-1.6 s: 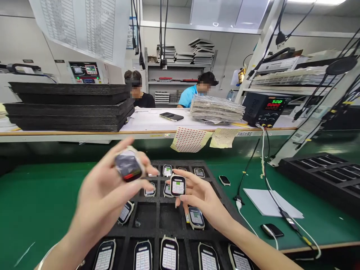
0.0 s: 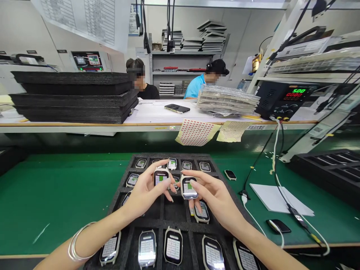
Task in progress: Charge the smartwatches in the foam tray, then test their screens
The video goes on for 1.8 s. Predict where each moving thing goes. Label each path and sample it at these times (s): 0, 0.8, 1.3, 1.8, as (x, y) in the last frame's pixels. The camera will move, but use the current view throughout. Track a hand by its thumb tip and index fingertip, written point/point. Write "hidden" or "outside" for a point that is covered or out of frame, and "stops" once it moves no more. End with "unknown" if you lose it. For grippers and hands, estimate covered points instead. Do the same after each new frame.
silver square smartwatch: (161, 178) (159, 178) (151, 203) hidden
silver square smartwatch: (190, 187) (180, 191) (172, 206) hidden
left hand: (171, 179)/(171, 161) (171, 190)/(161, 156) (156, 213)/(158, 194) (96, 243)/(108, 229)
right hand: (190, 182)/(182, 172) (178, 205)/(173, 177) (171, 199)/(166, 194) (126, 202)/(130, 194)

